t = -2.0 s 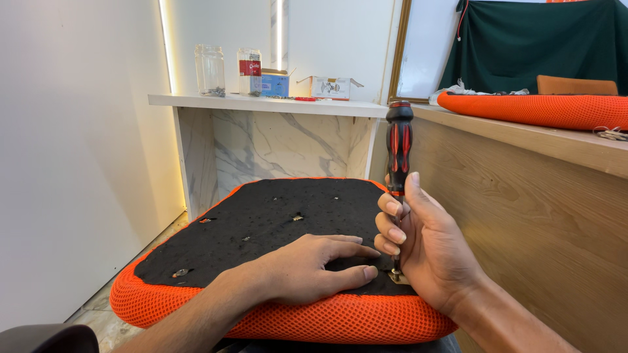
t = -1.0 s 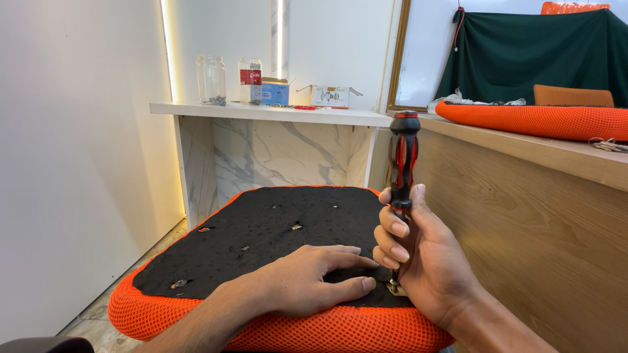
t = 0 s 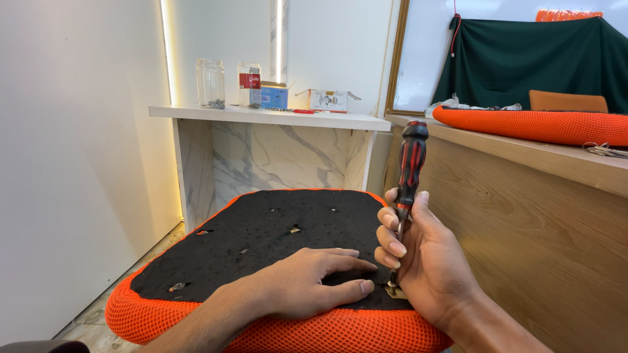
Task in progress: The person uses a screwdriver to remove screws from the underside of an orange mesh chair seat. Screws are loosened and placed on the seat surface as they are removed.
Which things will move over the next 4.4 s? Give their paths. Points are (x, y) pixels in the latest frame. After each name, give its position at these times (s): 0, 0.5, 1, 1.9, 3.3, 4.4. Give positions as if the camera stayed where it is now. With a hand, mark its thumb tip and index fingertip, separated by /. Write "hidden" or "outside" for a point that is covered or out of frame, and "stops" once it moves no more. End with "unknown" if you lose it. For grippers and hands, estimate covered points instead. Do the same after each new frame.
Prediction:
right hand: (427, 190)/(389, 199) (431, 176)/(392, 201) (428, 185)/(396, 210) (424, 181)/(381, 201) (423, 185)/(386, 196) (424, 185)/(383, 195)

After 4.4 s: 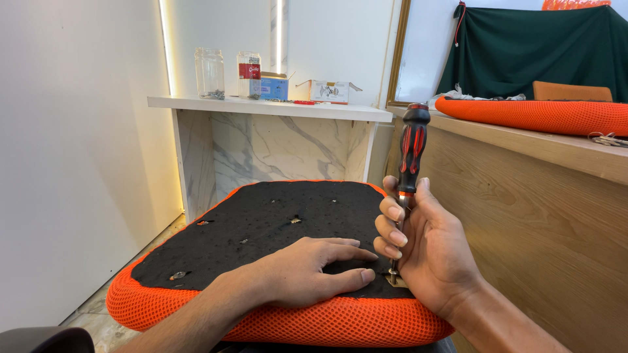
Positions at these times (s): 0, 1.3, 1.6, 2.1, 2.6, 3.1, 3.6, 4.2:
left hand: (366, 278)/(369, 262) (367, 278)/(369, 263) (368, 278)/(370, 262) (368, 276)/(371, 260) (367, 275)/(371, 259) (367, 276)/(369, 260) (371, 278)/(374, 260) (386, 285)/(384, 267)
right hand: (427, 177)/(386, 187) (428, 175)/(388, 185) (424, 177)/(394, 198) (432, 178)/(387, 188) (426, 171)/(390, 182) (430, 175)/(388, 184) (431, 171)/(398, 182) (431, 172)/(392, 180)

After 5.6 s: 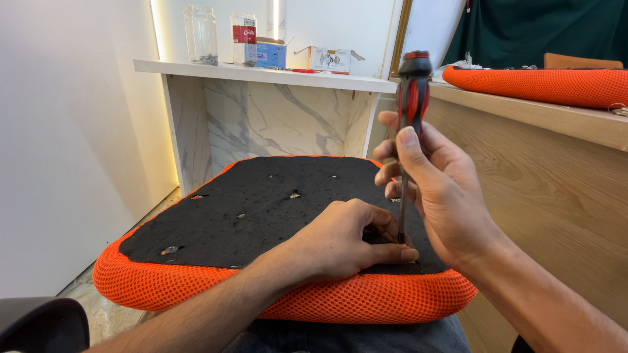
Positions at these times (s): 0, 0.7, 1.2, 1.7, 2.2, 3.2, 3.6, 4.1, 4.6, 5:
red and black screwdriver: (409, 134) (419, 147) (420, 150) (419, 149) (424, 152) (430, 151) (431, 149) (422, 149) (430, 150) (422, 150)
left hand: (413, 260)/(394, 258) (413, 250)/(405, 248) (413, 249)/(403, 248) (413, 249)/(399, 249) (409, 253)/(395, 248) (405, 260)/(393, 254) (405, 262)/(390, 255) stops
right hand: (407, 131)/(380, 124) (449, 82)/(402, 108) (488, 75)/(410, 103) (460, 104)/(405, 129) (459, 128)/(396, 140) (448, 131)/(411, 149) (459, 139)/(408, 150) (449, 135)/(408, 147) (452, 139)/(407, 150) (457, 142)/(408, 154)

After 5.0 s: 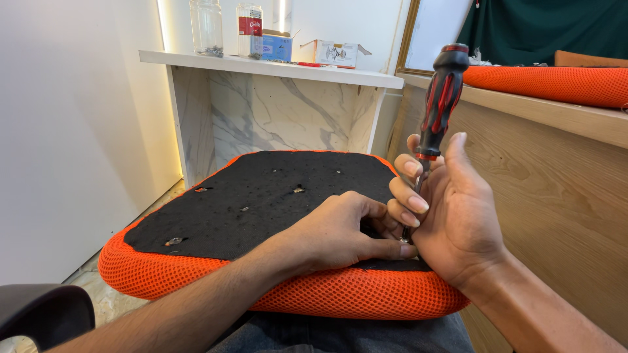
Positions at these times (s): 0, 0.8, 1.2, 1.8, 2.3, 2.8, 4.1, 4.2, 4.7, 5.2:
red and black screwdriver: (430, 144) (429, 144) (429, 146) (428, 145) (433, 135) (441, 140) (460, 140) (464, 141) (460, 140) (454, 139)
orange mesh chair seat: (290, 220) (290, 220) (290, 220) (290, 220) (291, 208) (302, 206) stops
left hand: (408, 256)/(392, 248) (408, 257)/(392, 249) (409, 258)/(392, 251) (411, 259)/(393, 249) (426, 251)/(407, 243) (434, 244)/(420, 236) (439, 242)/(428, 240) (438, 242)/(424, 242) stops
right hand: (465, 137)/(415, 148) (456, 133)/(414, 145) (459, 135)/(414, 148) (451, 138)/(407, 140) (455, 128)/(411, 128) (466, 126)/(426, 117) (496, 119)/(445, 137) (498, 114)/(447, 135) (489, 121)/(444, 135) (496, 123)/(442, 140)

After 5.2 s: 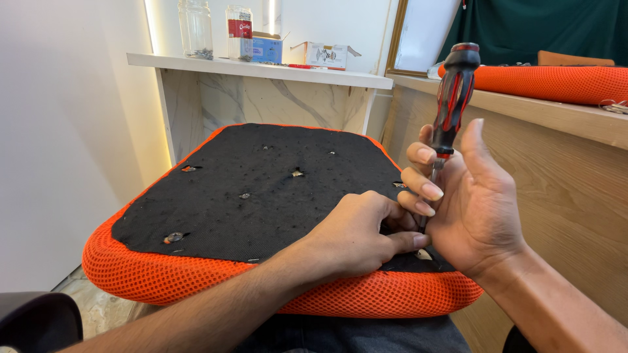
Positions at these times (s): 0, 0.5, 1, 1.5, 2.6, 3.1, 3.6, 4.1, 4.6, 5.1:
red and black screwdriver: (443, 141) (443, 139) (428, 138) (424, 137) (464, 160) (483, 232) (492, 170) (437, 169) (419, 167) (418, 181)
silver screw: hidden (416, 238) hidden hidden hidden hidden hidden hidden (401, 237) (352, 215)
left hand: (426, 244)/(411, 243) (424, 253)/(408, 244) (418, 251)/(396, 251) (413, 249)/(395, 251) (417, 247)/(404, 248) (409, 239)/(407, 193) (410, 235)/(401, 234) (411, 245)/(406, 243) (392, 241)/(392, 233) (374, 228)/(377, 220)
right hand: (483, 125)/(431, 142) (470, 120)/(433, 137) (451, 122)/(419, 140) (461, 125)/(419, 146) (459, 124)/(423, 147) (481, 156)/(431, 162) (437, 177)/(415, 177) (470, 144)/(423, 162) (438, 141)/(414, 146) (427, 158)/(415, 168)

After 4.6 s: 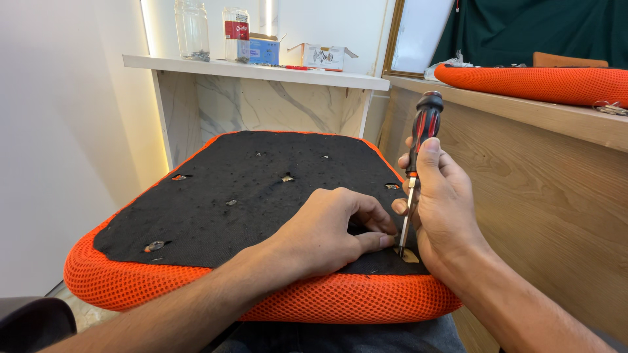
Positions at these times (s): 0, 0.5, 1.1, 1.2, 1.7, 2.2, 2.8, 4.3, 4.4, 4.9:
red and black screwdriver: (414, 168) (414, 181) (407, 182) (406, 182) (408, 179) (419, 181) (441, 185) (263, 162) (257, 157) (255, 156)
orange mesh chair seat: (279, 214) (279, 214) (279, 214) (279, 214) (279, 214) (294, 213) (330, 217) (323, 228) stops
silver screw: (396, 238) (347, 216) (300, 195) (300, 195) (335, 208) stops
left hand: (387, 242)/(388, 234) (370, 230)/(373, 221) (297, 195)/(300, 192) (297, 195)/(299, 193) (236, 177)/(208, 154) (226, 178)/(189, 179) (260, 187)/(227, 176) (226, 258)/(237, 248) (227, 258)/(238, 250) (222, 264)/(236, 256)
right hand: (432, 140)/(409, 146) (422, 158)/(411, 168) (409, 159)/(400, 171) (411, 160)/(402, 172) (419, 158)/(405, 171) (431, 159)/(418, 173) (452, 159)/(435, 172) (259, 138)/(252, 133) (251, 142)/(246, 133) (250, 139)/(244, 121)

